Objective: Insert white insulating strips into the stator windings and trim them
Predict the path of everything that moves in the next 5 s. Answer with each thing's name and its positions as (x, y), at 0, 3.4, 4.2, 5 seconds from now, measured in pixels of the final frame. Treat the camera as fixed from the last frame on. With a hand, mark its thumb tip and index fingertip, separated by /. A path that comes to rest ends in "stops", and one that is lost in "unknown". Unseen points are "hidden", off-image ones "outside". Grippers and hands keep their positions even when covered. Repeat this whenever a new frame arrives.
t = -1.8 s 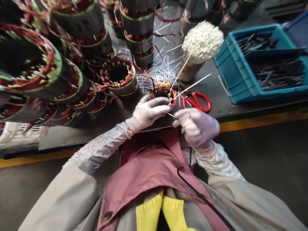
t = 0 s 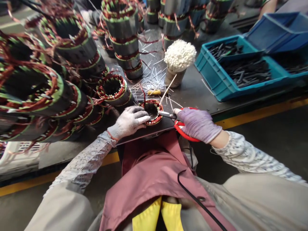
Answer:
red-handled scissors: (180, 122) (190, 107) stops
copper-wound stator: (151, 113) (104, 77) stops
copper-wound stator: (121, 21) (152, 107) (155, 110) (151, 106)
white insulating strip: hidden (165, 124) (162, 132) (157, 119)
left hand: (145, 124)/(149, 118) (150, 123)/(148, 111) (147, 122)/(153, 107) (153, 116)/(158, 115)
right hand: (178, 122)/(176, 113) (180, 148)/(176, 145) (178, 155)/(174, 154) (156, 120)/(157, 122)

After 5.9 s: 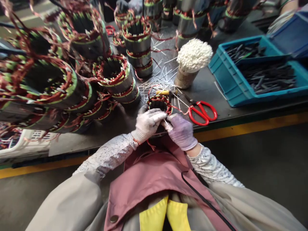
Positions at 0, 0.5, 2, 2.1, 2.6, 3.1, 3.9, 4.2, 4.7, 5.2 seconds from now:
copper-wound stator: (159, 107) (162, 109) (164, 105) (165, 104) (165, 105) (166, 104) (167, 102) (165, 102) stops
white insulating strip: (165, 120) (169, 127) (197, 106) stops
white insulating strip: hidden hidden hidden (175, 124) (168, 128) (170, 127) (166, 119) (168, 120) (165, 117) (167, 120)
left hand: (162, 117)/(166, 117) (164, 121)/(164, 109) (160, 114)/(167, 112) (161, 114)/(167, 111) (162, 115)/(167, 107) (164, 115)/(168, 107) (164, 114)/(168, 104) (162, 114)/(166, 101) (165, 112)/(169, 108) (165, 112)/(168, 113)
right hand: (163, 117)/(165, 117) (172, 123)/(178, 133) unknown

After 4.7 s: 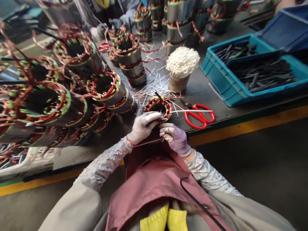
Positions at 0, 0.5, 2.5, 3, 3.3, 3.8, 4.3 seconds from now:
white insulating strip: (160, 125) (162, 128) (189, 109) stops
white insulating strip: hidden hidden hidden (167, 139) (165, 129) (165, 126) (162, 123)
left hand: (159, 121)/(162, 117) (159, 121)/(161, 121) (156, 126)/(162, 120) (161, 125)/(164, 116) (161, 125)/(163, 110) (161, 122)/(164, 121) (159, 121)/(162, 121)

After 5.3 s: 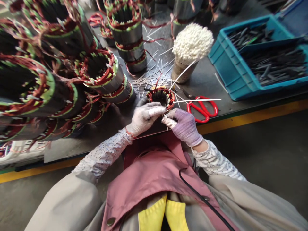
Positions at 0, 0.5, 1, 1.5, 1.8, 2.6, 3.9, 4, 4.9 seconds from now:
red-handled scissors: (199, 107) (199, 107) (199, 107) (199, 121) (186, 134) (191, 125) (187, 113) (191, 109) (190, 108)
copper-wound stator: (160, 99) (160, 102) (158, 100) (158, 107) (157, 107) (155, 108) (61, 39) (75, 51) (75, 51)
white insulating strip: (165, 117) (166, 127) (155, 103) (175, 134) (175, 134) hidden hidden hidden hidden
left hand: (161, 113)/(165, 112) (160, 114)/(165, 102) (158, 118)/(162, 115) (160, 123)/(161, 113) (159, 123)/(160, 114) (154, 124)/(158, 113) (99, 68)/(89, 4) (141, 9)/outside unknown
right hand: (162, 117)/(163, 120) (168, 132)/(169, 132) (173, 76)/(171, 89) (193, 120)/(193, 112) (181, 133)/(180, 120) (186, 118)/(184, 109) (188, 111)/(188, 102) (190, 107)/(191, 100) (190, 108)/(192, 98)

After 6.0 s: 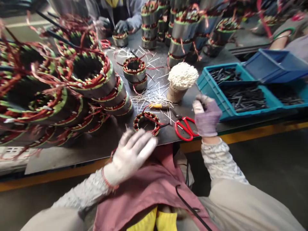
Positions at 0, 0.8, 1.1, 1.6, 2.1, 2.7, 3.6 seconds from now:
copper-wound stator: (146, 124) (149, 128) (153, 125) (155, 122) stops
white insulating strip: hidden (198, 80) (171, 123) (160, 148) (161, 146) (161, 137) (159, 133)
left hand: (151, 153)/(152, 145) (144, 141)/(145, 137) (151, 139)/(154, 125) (154, 135)/(157, 122) (156, 134)/(158, 121) (156, 134)/(159, 120) (157, 130)/(160, 126)
right hand: (193, 104)/(192, 99) (214, 72)/(209, 75) (195, 130)/(189, 127) (170, 172)/(166, 169) (172, 169)/(169, 166) (167, 156)/(163, 154) (160, 141)/(162, 142)

